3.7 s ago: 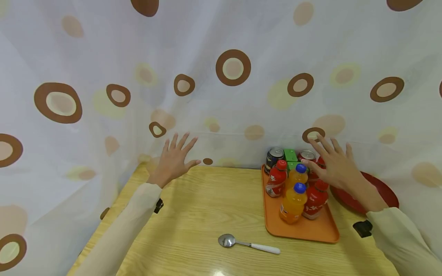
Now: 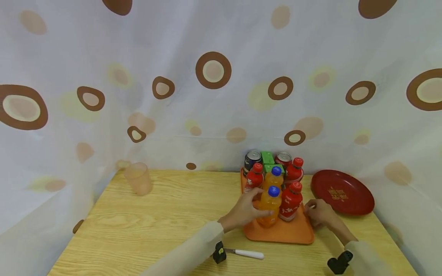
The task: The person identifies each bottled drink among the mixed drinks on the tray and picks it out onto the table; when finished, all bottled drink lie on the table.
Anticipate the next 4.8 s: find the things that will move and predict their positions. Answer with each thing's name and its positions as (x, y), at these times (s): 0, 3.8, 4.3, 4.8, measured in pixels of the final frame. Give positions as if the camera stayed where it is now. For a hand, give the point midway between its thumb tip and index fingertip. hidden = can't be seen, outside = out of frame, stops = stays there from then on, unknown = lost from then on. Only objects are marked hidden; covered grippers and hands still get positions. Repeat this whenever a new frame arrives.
orange soda bottle with blue cap: (269, 207) (217, 167) stops
left hand: (273, 199) (219, 159) (218, 162) (228, 169)

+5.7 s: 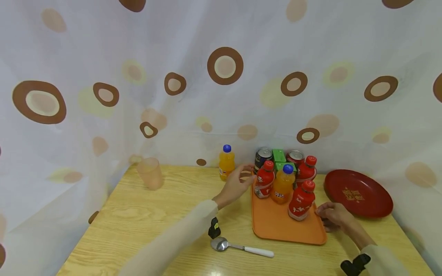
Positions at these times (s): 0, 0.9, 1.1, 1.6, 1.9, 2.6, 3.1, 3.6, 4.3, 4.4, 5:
red bottle with red cap: (264, 180) (263, 184) (263, 186) (261, 196) (256, 195) (218, 175) (200, 166) (202, 165) stops
left hand: (259, 170) (270, 176) (269, 178) (267, 185) (260, 181) (225, 166) (209, 158) stops

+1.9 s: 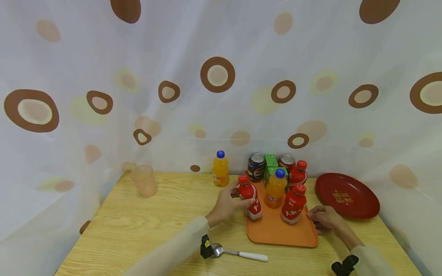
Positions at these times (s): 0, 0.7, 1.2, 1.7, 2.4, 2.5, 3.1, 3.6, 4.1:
red bottle with red cap: (249, 199) (212, 180) (194, 172) (196, 171) (200, 169) stops
left hand: (253, 185) (219, 171) (202, 163) (203, 162) (206, 162) (206, 162) (204, 163) (215, 173) (238, 186)

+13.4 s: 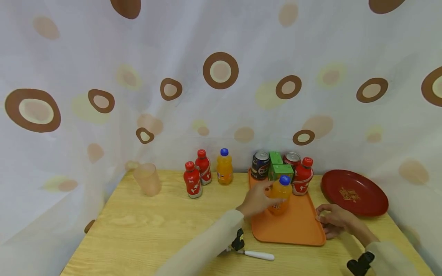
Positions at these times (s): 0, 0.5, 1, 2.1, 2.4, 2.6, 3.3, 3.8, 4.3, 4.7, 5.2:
orange soda bottle with blue cap: (280, 196) (279, 199) (269, 209) (237, 188) (234, 196) (231, 193) (226, 184) stops
left hand: (284, 187) (284, 192) (275, 201) (240, 178) (234, 182) (234, 181) (229, 176) (228, 174) (229, 173) (228, 174) (231, 166)

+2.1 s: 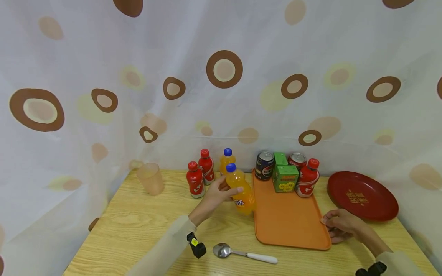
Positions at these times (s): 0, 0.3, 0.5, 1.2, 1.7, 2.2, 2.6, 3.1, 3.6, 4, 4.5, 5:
orange soda bottle with blue cap: (240, 189) (237, 197) (234, 194) (229, 185) stops
left hand: (243, 179) (237, 183) (237, 182) (233, 177) (232, 174) (232, 174) (231, 174) (234, 167) (258, 163) (283, 166) (312, 167) (319, 170)

